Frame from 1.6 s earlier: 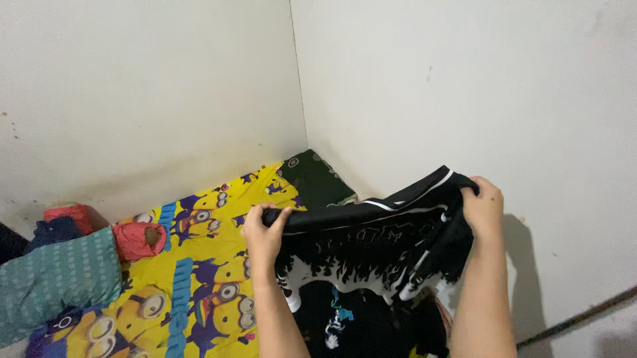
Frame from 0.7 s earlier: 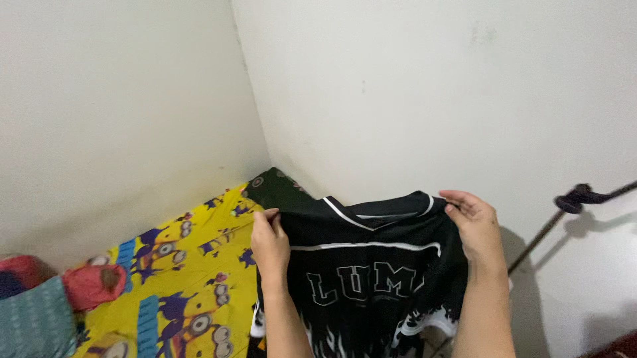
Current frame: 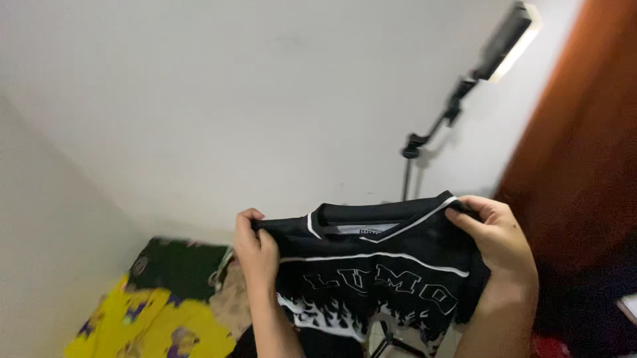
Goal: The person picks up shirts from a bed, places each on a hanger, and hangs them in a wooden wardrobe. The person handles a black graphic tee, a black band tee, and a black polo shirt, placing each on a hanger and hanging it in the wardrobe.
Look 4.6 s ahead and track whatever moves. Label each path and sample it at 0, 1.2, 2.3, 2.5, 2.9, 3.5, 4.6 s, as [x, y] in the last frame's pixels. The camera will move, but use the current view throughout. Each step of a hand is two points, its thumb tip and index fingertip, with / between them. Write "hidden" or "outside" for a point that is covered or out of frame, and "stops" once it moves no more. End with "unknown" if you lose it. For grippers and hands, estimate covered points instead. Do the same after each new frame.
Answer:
black LUMO jersey with white flames: [370, 278] outside outside outside outside outside outside
left hand: [259, 231]/[258, 216] outside outside outside outside outside outside

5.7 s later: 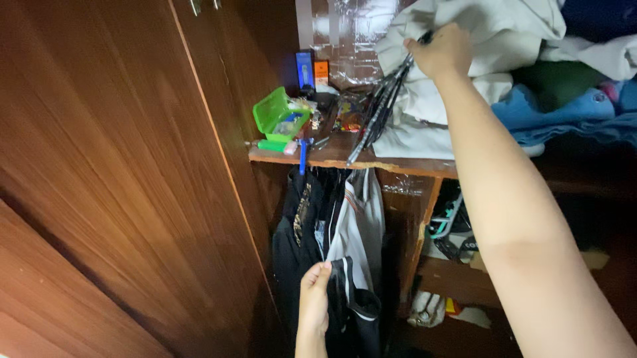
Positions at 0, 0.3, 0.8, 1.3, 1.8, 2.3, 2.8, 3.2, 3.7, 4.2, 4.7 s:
black LUMO jersey with white flames: [350, 313] [352, 312] [357, 319] [364, 329] [396, 344] outside outside outside outside [422, 354] outside
gray plastic hanger: [390, 89] [397, 87] [417, 70] [436, 120] [477, 226] [446, 243] [476, 252] [399, 276] [485, 234] [496, 216] [509, 217]
left hand: [328, 264]/[338, 268] [329, 267]/[340, 270] [337, 269]/[347, 274] [345, 269]/[354, 274] [390, 251]/[393, 233] [386, 248]/[398, 261] [411, 274]/[394, 258] [377, 248]/[350, 251] [362, 256]/[348, 241] [348, 246]/[358, 237] [370, 256]/[382, 226]
right hand: [407, 41]/[435, 52] [416, 31]/[420, 47] outside unknown

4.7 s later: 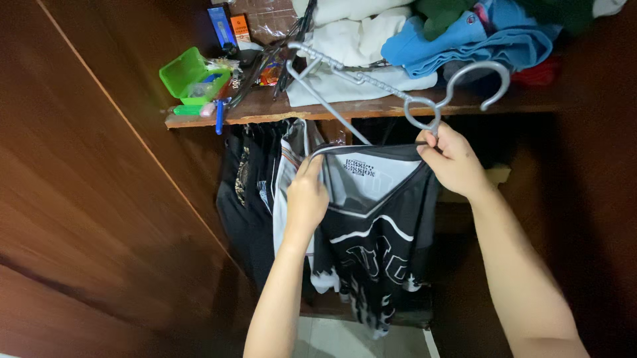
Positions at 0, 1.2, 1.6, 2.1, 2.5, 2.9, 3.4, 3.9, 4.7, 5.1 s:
black LUMO jersey with white flames: [376, 244] [357, 258] [354, 257] [337, 257] [365, 254] [380, 253] [390, 247] [369, 240] [367, 236] [376, 246]
gray plastic hanger: [400, 114] [473, 118] [398, 162] [377, 176] [405, 176] [418, 171] [402, 161] [370, 137] [385, 131] [363, 143]
left hand: [318, 180]/[323, 153] [359, 183]/[366, 144] [349, 183]/[355, 147] [329, 183]/[337, 152] [298, 186]/[316, 140] [299, 167]/[307, 139] [310, 142]/[318, 131] [330, 153]/[321, 131] [252, 154]/[254, 152] [310, 164]/[306, 159]
right hand: [420, 150]/[434, 148] [497, 151]/[463, 171] [422, 180]/[407, 196] [400, 186]/[397, 195] [430, 173]/[426, 171] [441, 165]/[439, 166] [409, 156]/[424, 161] [368, 126]/[378, 133] [387, 112]/[396, 123] [362, 130]/[376, 135]

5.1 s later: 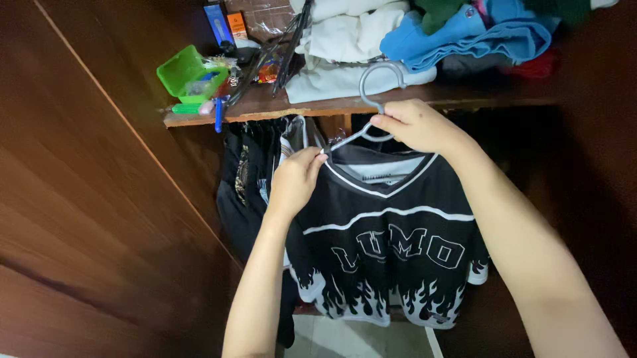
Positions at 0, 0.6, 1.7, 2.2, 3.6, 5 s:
black LUMO jersey with white flames: [388, 241] [368, 246] [357, 234] [359, 229] stops
gray plastic hanger: [376, 136] [367, 145] [350, 145] [354, 147] [354, 155] [361, 150]
left hand: [323, 156]/[319, 151] [310, 155]/[306, 155] [318, 146]/[313, 144] [323, 148]/[319, 148] [271, 181]/[271, 180] [265, 231]/[251, 224]
right hand: [376, 122]/[390, 127] [434, 164]/[430, 157] [403, 157]/[405, 149] [356, 98]/[352, 87] [352, 106]/[352, 102] [359, 98]/[358, 93]

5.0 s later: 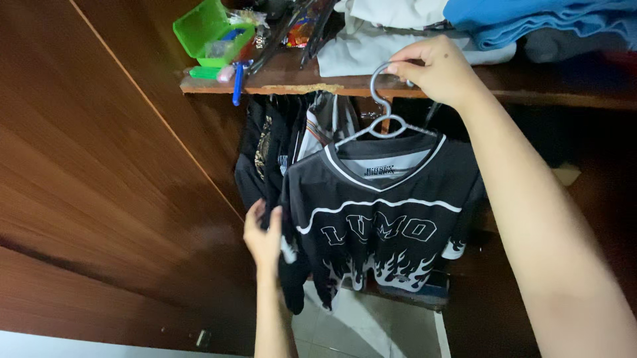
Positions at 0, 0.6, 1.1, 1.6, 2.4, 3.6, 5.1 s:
black LUMO jersey with white flames: [378, 221] [379, 221] [381, 223] [384, 222] [380, 226] [388, 229] [391, 224]
left hand: [274, 209]/[260, 201] [268, 183]/[268, 183] [442, 159]/[428, 153] [432, 157]/[428, 148] [337, 132]/[328, 147] [380, 88]/[377, 79] [384, 73]/[381, 64]
right hand: [391, 71]/[390, 65] [384, 73]/[383, 69] [385, 76]/[384, 72] [385, 79]/[383, 74] [376, 78]/[375, 74] [447, 116]/[450, 119] [498, 182]/[503, 168]

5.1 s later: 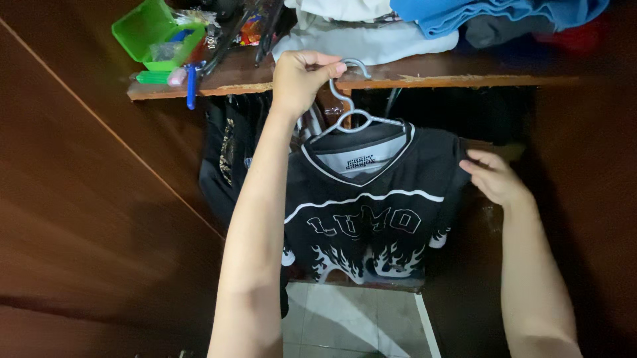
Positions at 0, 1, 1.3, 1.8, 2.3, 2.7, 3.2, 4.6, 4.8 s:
black LUMO jersey with white flames: [366, 214] [361, 214] [359, 216] [366, 217] [359, 216] [360, 219] [358, 237] [340, 172] [341, 159]
gray plastic hanger: [354, 126] [352, 127] [353, 132] [354, 132] [351, 130] [353, 132] [349, 156] [325, 107] [321, 86]
left hand: [342, 67]/[340, 59] [344, 68]/[343, 62] [344, 76]/[342, 69] [342, 78]/[341, 73] [315, 96]/[307, 92] [311, 160]/[300, 153] [307, 180]/[296, 177] [321, 129]/[316, 137] [318, 107]/[315, 117]
right hand: [462, 163]/[467, 150] [444, 280]/[455, 288] [429, 223]/[432, 226] [363, 78]/[366, 61] [350, 76]/[354, 72] [348, 76]/[353, 71] [368, 104]/[374, 93] [333, 110]/[349, 97] [328, 91]/[343, 80]

